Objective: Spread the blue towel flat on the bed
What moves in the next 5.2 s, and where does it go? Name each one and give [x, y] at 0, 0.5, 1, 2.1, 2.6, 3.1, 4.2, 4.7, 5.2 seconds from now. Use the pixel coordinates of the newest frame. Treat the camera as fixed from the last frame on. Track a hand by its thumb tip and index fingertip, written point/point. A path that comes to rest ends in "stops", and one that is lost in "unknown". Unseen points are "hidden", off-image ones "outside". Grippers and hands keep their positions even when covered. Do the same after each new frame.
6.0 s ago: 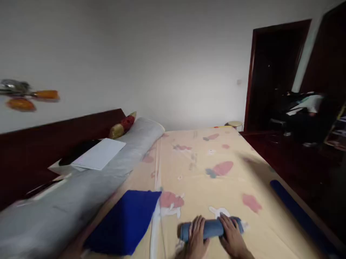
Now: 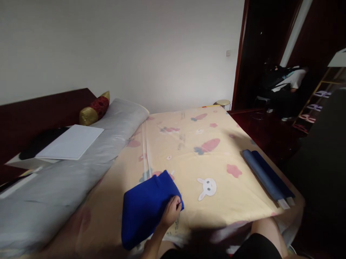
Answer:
bright blue towel: [149, 206] [150, 206] [166, 205] [209, 212] [212, 215] [211, 210] [214, 216] [210, 210] [198, 149]
left hand: [179, 205]/[180, 205] [176, 208]/[176, 211] [191, 190]/[190, 193] [188, 194]/[188, 193] [160, 198]/[166, 194] [161, 202]/[160, 202] [148, 215]/[147, 220] [150, 200]/[150, 202] [126, 153]/[126, 153]

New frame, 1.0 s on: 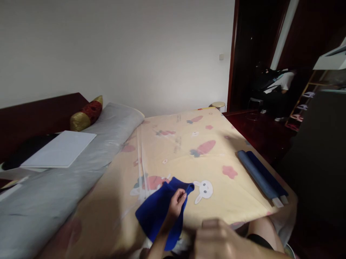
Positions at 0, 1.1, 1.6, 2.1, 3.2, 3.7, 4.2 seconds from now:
bright blue towel: [161, 210] [202, 215] [206, 218] [207, 214] [211, 219] [207, 213] [192, 152]
left hand: [186, 194]/[185, 196] [181, 198]/[181, 197] [154, 204]/[160, 199] [156, 207]/[155, 207] [143, 222]/[142, 228] [145, 206]/[146, 208] [120, 158]/[120, 159]
right hand: [190, 253]/[192, 246] [221, 196]/[223, 191] [240, 184]/[238, 190] [246, 187]/[242, 187] [256, 194]/[263, 194] [248, 176]/[254, 179] [251, 129]/[255, 132]

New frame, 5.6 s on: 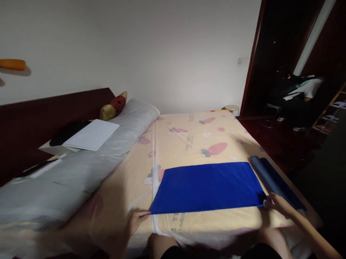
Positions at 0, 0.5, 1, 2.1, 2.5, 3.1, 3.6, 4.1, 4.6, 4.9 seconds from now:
right hand: [265, 202]/[267, 205] [268, 207]/[271, 211] [258, 198]/[255, 197] [210, 197]/[209, 187] [246, 195]/[248, 185] [211, 191]/[211, 181] [246, 192]/[249, 183] [245, 193]/[249, 183] [236, 192]/[238, 183] [207, 196]/[206, 186]

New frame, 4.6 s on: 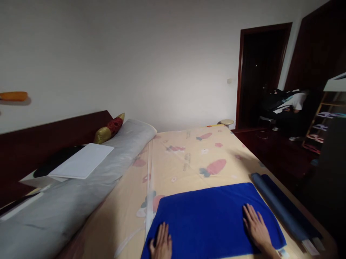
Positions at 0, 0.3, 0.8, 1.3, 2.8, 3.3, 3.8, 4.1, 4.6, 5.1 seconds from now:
left hand: [168, 237]/[169, 224] [207, 226]/[207, 213] stops
right hand: [243, 219]/[243, 206] [210, 227]/[208, 214] [255, 221]/[258, 208] [215, 216]/[213, 204] [234, 190]/[237, 183] [216, 208]/[215, 196] [263, 223]/[260, 214] [220, 223]/[220, 209] [225, 227]/[226, 213] [211, 224]/[213, 210]

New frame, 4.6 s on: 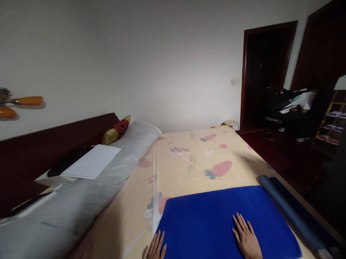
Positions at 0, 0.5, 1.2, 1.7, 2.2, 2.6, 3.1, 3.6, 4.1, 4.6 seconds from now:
left hand: [164, 246]/[165, 232] [202, 223]/[202, 209] [170, 206]/[169, 199] [215, 207]/[213, 195] [205, 199]/[203, 190] [180, 204]/[178, 195] [174, 219]/[172, 208] [199, 233]/[196, 220] [168, 244]/[163, 232] [169, 244]/[164, 233]
right hand: [233, 231]/[233, 216] [218, 227]/[220, 213] [220, 227]/[221, 212] [220, 227]/[220, 212] [220, 225]/[220, 210] [220, 225]/[220, 211] [220, 226]/[220, 212] [219, 227]/[221, 213] [251, 231]/[253, 215] [215, 234]/[218, 216]

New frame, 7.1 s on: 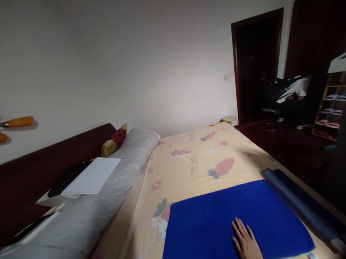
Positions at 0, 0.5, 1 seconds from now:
right hand: [234, 238]/[232, 222] [248, 228]/[246, 213] [231, 223]/[228, 210]

